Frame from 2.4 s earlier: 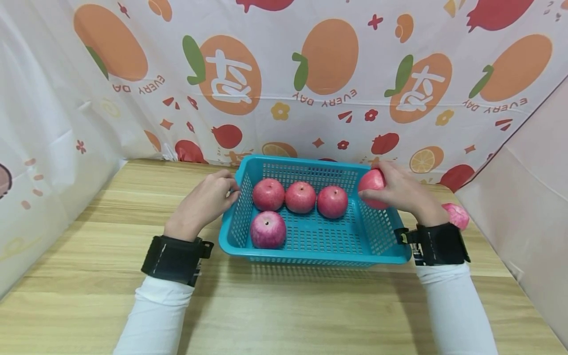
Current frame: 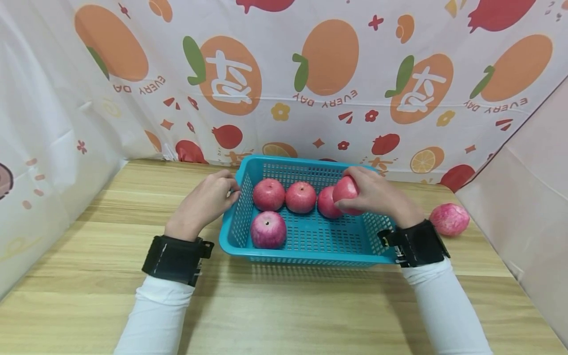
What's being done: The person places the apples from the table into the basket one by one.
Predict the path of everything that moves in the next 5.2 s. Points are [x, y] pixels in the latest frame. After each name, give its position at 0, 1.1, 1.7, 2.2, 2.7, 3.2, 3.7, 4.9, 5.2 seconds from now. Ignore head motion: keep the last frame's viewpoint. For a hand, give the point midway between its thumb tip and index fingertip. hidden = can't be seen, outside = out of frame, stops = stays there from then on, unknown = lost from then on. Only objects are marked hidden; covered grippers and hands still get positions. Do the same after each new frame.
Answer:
red apple: [350, 195] [337, 198] [334, 201] [332, 202] [329, 205] [323, 209] [318, 215] [310, 226] [310, 228]
right hand: [324, 191] [314, 195] [309, 200] [306, 200] [301, 204] [295, 208] [290, 215] [282, 227] [281, 230]

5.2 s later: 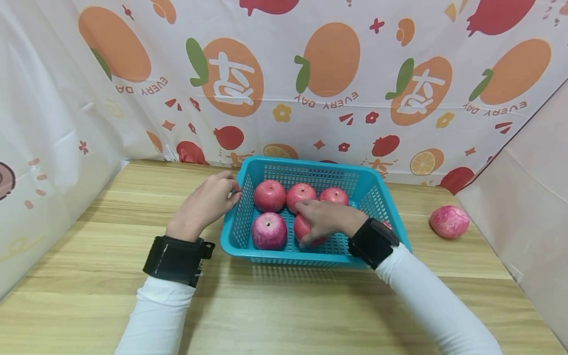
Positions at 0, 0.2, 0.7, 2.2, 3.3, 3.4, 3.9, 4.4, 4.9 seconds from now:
right hand: [282, 230] [281, 231] [281, 234] [285, 222] [302, 204] [303, 203] [312, 199] [328, 194] [339, 191]

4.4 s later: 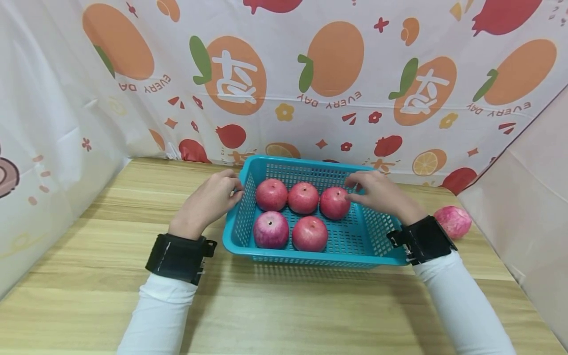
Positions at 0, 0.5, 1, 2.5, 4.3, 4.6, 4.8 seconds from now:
right hand: [330, 194] [341, 191] [353, 187] [380, 187] [424, 196] [430, 198] [432, 201]

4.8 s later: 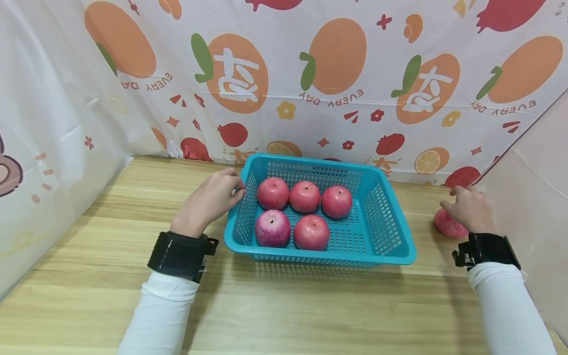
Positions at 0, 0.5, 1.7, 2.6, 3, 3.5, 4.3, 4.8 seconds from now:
streaked magenta apple: [451, 222] [451, 222] [452, 224] [449, 212] [444, 197] [435, 184] [428, 178] [424, 175]
right hand: [434, 199] [433, 209] [430, 219] [428, 203] [422, 188] [415, 176] [406, 167] [403, 166]

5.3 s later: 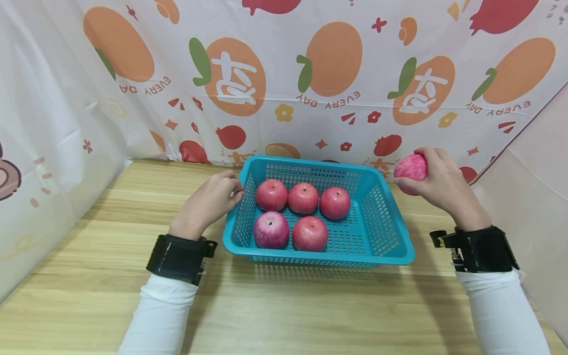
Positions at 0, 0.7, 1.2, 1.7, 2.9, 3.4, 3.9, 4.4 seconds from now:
streaked magenta apple: [413, 174] [398, 175] [387, 179] [380, 182] [365, 194] [362, 199] [360, 204] [353, 210]
right hand: [393, 166] [376, 169] [364, 174] [357, 179] [341, 193] [338, 197] [335, 203] [327, 207]

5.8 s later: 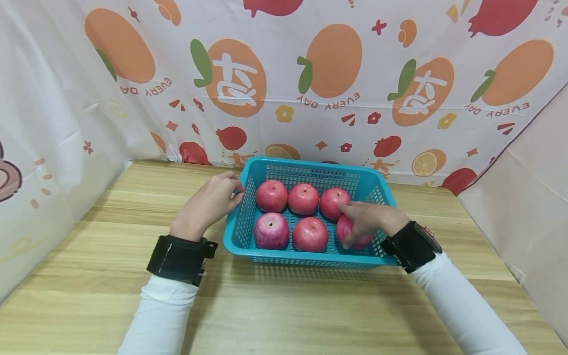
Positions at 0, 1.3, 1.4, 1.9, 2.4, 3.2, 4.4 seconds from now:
right hand: [325, 229] [324, 234] [324, 234] [330, 214] [348, 201] [365, 193] [378, 201]

